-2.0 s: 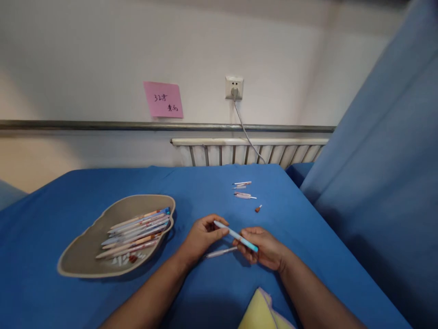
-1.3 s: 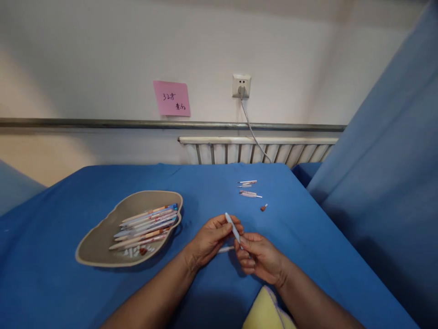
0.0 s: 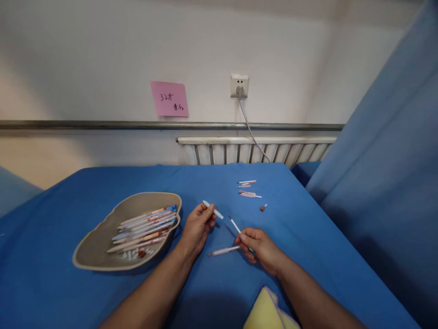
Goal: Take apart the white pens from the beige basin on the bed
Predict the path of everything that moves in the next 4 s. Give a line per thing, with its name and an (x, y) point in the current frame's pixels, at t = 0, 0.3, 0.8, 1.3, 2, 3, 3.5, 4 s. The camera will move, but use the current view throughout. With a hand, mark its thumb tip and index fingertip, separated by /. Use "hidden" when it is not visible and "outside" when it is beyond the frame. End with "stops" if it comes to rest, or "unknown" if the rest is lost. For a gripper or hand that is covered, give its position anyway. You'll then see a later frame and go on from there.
light blue pen barrel: (214, 210) (226, 221) (229, 226) (230, 227) (231, 229) (247, 216) stops
turquoise-tipped pen top: (251, 250) (253, 243) (255, 232) (257, 223) (249, 233) (261, 218) stops
white ink refill: (235, 226) (244, 217) (237, 225) (240, 223) (237, 228) (251, 212) stops
white pen: (224, 250) (224, 250) (224, 250) (224, 250) (224, 250) (234, 242) (236, 245) (229, 246)
small brown pen clicker: (263, 207) (263, 207) (263, 207) (263, 207) (263, 207) (263, 207) (258, 204) (255, 200)
left hand: (216, 205)/(215, 209) (232, 219)/(226, 215) (233, 218)/(228, 222) (234, 221)/(230, 222) (240, 228)/(235, 225) (238, 236)/(238, 230) (237, 254)/(240, 247) (239, 253)/(240, 242)
right hand: (239, 235)/(237, 244) (245, 226)/(244, 230) (244, 232)/(240, 234) (251, 223)/(249, 224) (242, 236)/(242, 237) (268, 222)/(265, 213) (262, 205)/(260, 205) (245, 238)/(243, 234)

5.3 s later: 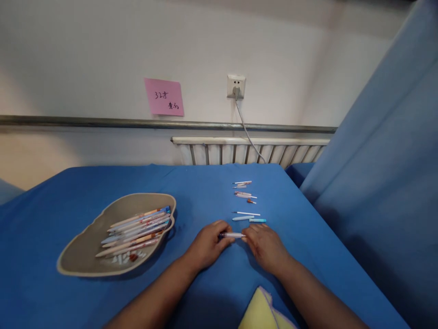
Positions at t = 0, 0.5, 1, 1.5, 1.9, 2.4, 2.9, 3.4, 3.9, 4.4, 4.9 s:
white pen: (233, 235) (235, 236) (235, 237) (232, 238) (223, 222) (226, 232) (221, 224) (226, 229) (235, 238) stops
white ink refill: hidden hidden hidden hidden (235, 221) (238, 233) (246, 228) (248, 232) (248, 234) (250, 232) (249, 229)
left hand: (236, 239)/(232, 238) (232, 234)/(233, 237) (233, 236)/(235, 220) (229, 228)/(232, 220) (224, 226)/(227, 226) (231, 234)/(235, 234) (225, 227)/(228, 225) (228, 235)/(232, 227) (237, 243)/(241, 233) (236, 243)/(239, 235) (236, 241)/(238, 239)
right hand: (243, 237)/(242, 240) (244, 238)/(242, 239) (243, 238)/(242, 240) (243, 239)/(241, 240) (249, 233)/(248, 234) (248, 233)/(246, 235) (258, 232)/(258, 235) (260, 233)/(258, 235) (262, 233)/(252, 227) (261, 237)/(257, 232) (255, 239)/(254, 231)

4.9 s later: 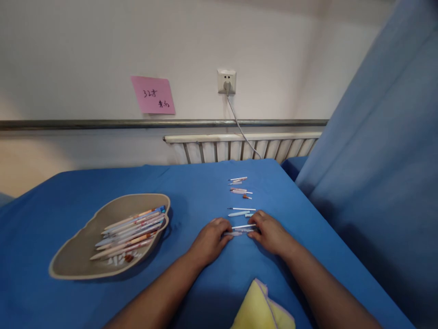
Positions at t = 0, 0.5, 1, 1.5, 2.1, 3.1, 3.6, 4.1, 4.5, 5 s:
left hand: (231, 237)/(234, 235) (232, 236)/(235, 235) (233, 237)/(236, 236) (232, 237)/(235, 236) (232, 237)/(234, 237) outside (265, 254)/(265, 257) (249, 239)/(245, 240) (232, 237)/(233, 235) (233, 235)/(234, 232)
right hand: (251, 234)/(249, 227) (248, 234)/(247, 227) (246, 232)/(246, 226) (248, 235)/(247, 227) (249, 235)/(247, 227) (263, 212)/(262, 212) (253, 221)/(253, 223) (249, 236)/(251, 236) (251, 230)/(250, 230) (250, 228)/(250, 227)

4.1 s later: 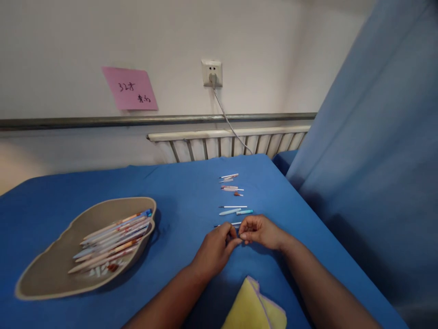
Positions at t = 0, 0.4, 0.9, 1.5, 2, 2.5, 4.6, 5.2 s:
white pen: (226, 233) (226, 234) (227, 232) (229, 232) (230, 232) (228, 235) (217, 219) (217, 219)
white ink refill: (228, 224) (228, 224) (230, 226) (230, 227) (230, 226) (226, 231) (226, 231) (212, 216)
white pen with red print: hidden hidden hidden hidden hidden hidden (114, 227) (216, 226)
left hand: (240, 240)/(236, 240) (223, 239)/(224, 236) (223, 236)/(224, 233) (224, 236)/(225, 233) (228, 235)/(227, 233) (226, 237)/(227, 235) (117, 231)/(112, 239) (213, 233)/(215, 233)
right hand: (239, 237)/(242, 236) (242, 229)/(241, 229) (241, 227)/(241, 227) (240, 227)/(241, 225) (236, 227)/(239, 225) (244, 232)/(245, 226) (230, 231)/(224, 225) (227, 208)/(224, 209)

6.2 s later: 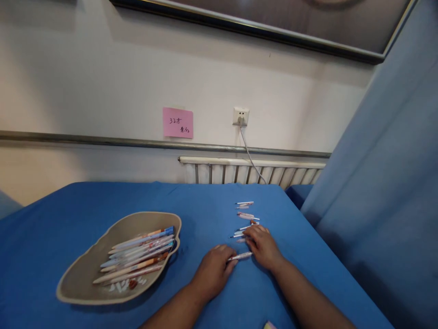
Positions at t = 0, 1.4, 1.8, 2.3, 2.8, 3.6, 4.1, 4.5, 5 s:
white pen with red print: (239, 257) (242, 263) (243, 254) (242, 251) (244, 250) (242, 252) (241, 254) (229, 247) (233, 250)
white pen top with red print: hidden hidden (254, 254) (256, 251) (255, 251) (255, 252) (256, 253) (263, 242) (252, 262)
left hand: (236, 261)/(238, 262) (241, 268)/(243, 270) (238, 258)/(238, 261) (239, 256)/(236, 254) (235, 248)/(234, 260) (232, 245)/(233, 259) (239, 260)/(237, 248) (231, 244)/(229, 252) (238, 253)/(238, 250)
right hand: (249, 241)/(242, 236) (246, 251)/(249, 265) (256, 246)/(257, 255) (257, 245)/(259, 251) (258, 244)/(258, 251) (259, 244)/(258, 251) (259, 245)/(258, 251) (269, 238)/(268, 245) (255, 253)/(252, 256)

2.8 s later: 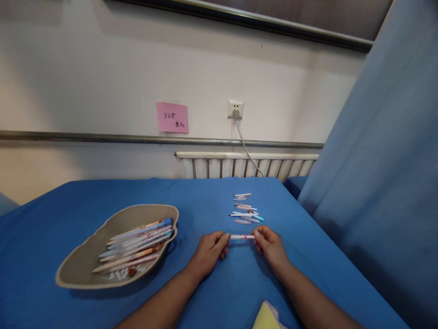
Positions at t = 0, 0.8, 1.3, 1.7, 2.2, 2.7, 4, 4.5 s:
white pen with red print: (239, 237) (237, 238) (236, 240) (225, 234) (229, 237) (226, 233) (237, 232) (237, 232)
white pen top with red print: (250, 237) (251, 238) (251, 239) (259, 229) (249, 248) (258, 235) stops
white ink refill: hidden hidden hidden (236, 233) (241, 238) (252, 230) stops
left hand: (230, 235)/(230, 247) (227, 232)/(229, 246) (235, 246)/(233, 235) (226, 232)/(225, 240) (234, 239)/(234, 237) (226, 237)/(228, 233) (129, 283)/(130, 277) (138, 282)/(133, 281)
right hand: (253, 230)/(254, 237) (254, 230)/(253, 238) (254, 230)/(253, 238) (264, 224)/(263, 231) (251, 240)/(248, 243) (263, 230)/(260, 233) (255, 243)/(251, 240) (253, 249)/(250, 247)

